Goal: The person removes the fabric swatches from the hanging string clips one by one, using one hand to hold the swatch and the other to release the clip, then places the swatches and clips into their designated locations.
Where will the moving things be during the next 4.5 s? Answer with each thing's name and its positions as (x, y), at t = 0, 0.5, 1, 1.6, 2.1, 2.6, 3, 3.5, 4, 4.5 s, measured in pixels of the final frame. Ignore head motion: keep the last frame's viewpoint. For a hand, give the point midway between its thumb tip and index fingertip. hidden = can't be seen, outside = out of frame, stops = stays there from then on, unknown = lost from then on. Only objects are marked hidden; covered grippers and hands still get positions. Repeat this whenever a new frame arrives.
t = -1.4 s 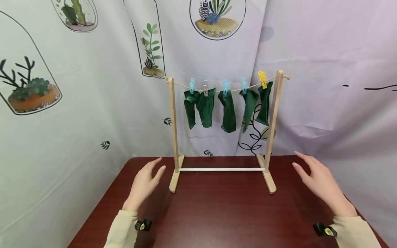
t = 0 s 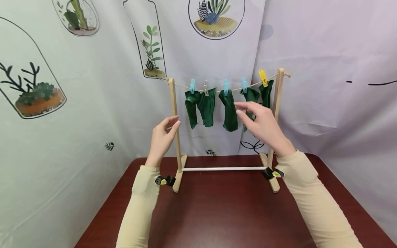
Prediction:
green fabric swatch: (191, 109) (191, 109) (191, 109) (193, 110) (193, 111) (193, 110) (192, 110) (185, 120) (180, 127) (164, 128)
light blue clothespin: (193, 86) (193, 86) (193, 86) (193, 85) (193, 86) (193, 88) (193, 85) (196, 75) (205, 75) (230, 74)
left hand: (176, 119) (179, 104) (183, 99) (188, 99) (187, 98) (187, 97) (187, 98) (184, 105) (181, 111) (163, 112)
right hand: (235, 108) (207, 74) (191, 70) (187, 78) (187, 79) (188, 79) (188, 74) (192, 65) (202, 63) (228, 64)

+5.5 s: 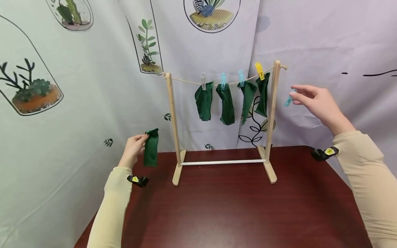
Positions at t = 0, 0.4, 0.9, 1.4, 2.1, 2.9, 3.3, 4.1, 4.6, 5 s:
green fabric swatch: (151, 147) (153, 161) (157, 169) (161, 173) (163, 176) (161, 177) stops
light blue clothespin: (290, 99) (294, 121) (291, 148) (289, 165) (286, 175) (284, 177) stops
left hand: (144, 136) (147, 150) (151, 158) (155, 163) (157, 168) (157, 172) (158, 173) (158, 163) (169, 155) (179, 145)
right hand: (291, 89) (296, 112) (290, 141) (287, 161) (284, 171) (281, 172) (281, 171) (286, 163) (265, 150) (247, 134)

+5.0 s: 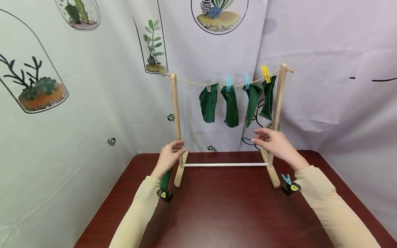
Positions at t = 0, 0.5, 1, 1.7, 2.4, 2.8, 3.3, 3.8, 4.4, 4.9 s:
clear clothespin: (208, 83) (208, 83) (208, 83) (208, 83) (209, 84) (209, 85) (208, 86) (209, 84) (209, 77) (215, 74)
left hand: (182, 146) (186, 133) (188, 114) (194, 99) (201, 93) (204, 93) (205, 95) (206, 93) (207, 93) (204, 95)
right hand: (252, 136) (239, 112) (229, 92) (219, 73) (206, 74) (204, 77) (203, 77) (204, 75) (205, 69) (212, 65)

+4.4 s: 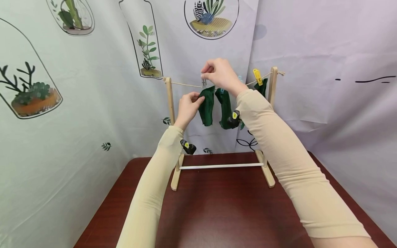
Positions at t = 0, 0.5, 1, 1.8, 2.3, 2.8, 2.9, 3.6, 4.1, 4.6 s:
green fabric swatch: (207, 106) (203, 110) (195, 117) (167, 119) (149, 130) (145, 150) (145, 153) (144, 174) (145, 180) (145, 180)
clear clothespin: (203, 81) (209, 78) (224, 71) (275, 72) (296, 92) (302, 119) (302, 124) (304, 155) (302, 168) (299, 176)
left hand: (201, 96) (198, 98) (192, 103) (161, 105) (141, 118) (138, 140) (138, 143) (138, 165) (139, 172) (138, 172)
right hand: (199, 73) (206, 69) (223, 60) (275, 59) (297, 81) (303, 111) (303, 116) (303, 149) (301, 164) (298, 171)

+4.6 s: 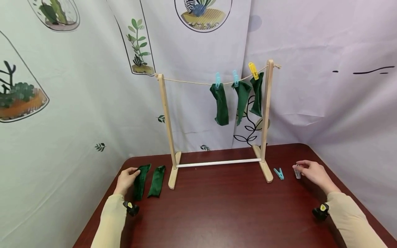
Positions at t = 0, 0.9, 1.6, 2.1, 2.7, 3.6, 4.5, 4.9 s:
clear clothespin: (297, 172) (291, 174) stops
left hand: (134, 172) (138, 174) (139, 175) (139, 174) (133, 157) (163, 130) (194, 112) (202, 104)
right hand: (296, 166) (288, 170) (287, 169) (288, 168) (294, 150) (276, 121) (248, 91) (239, 73)

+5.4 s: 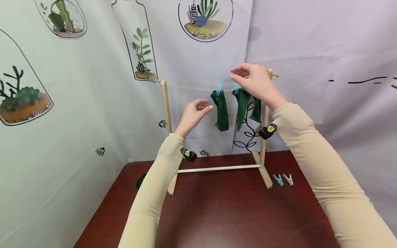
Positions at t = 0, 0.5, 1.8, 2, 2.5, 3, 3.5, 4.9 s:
green fabric swatch: (221, 111) (221, 111) (219, 112) (220, 111) (219, 111) (219, 110) (217, 115) (161, 153)
light blue clothespin: (219, 87) (219, 87) (218, 89) (218, 88) (219, 89) (220, 80) (220, 79) (269, 84)
left hand: (208, 103) (212, 98) (216, 100) (216, 100) (216, 99) (216, 101) (215, 103) (161, 143)
right hand: (230, 72) (220, 75) (214, 83) (214, 82) (216, 82) (217, 72) (217, 71) (268, 73)

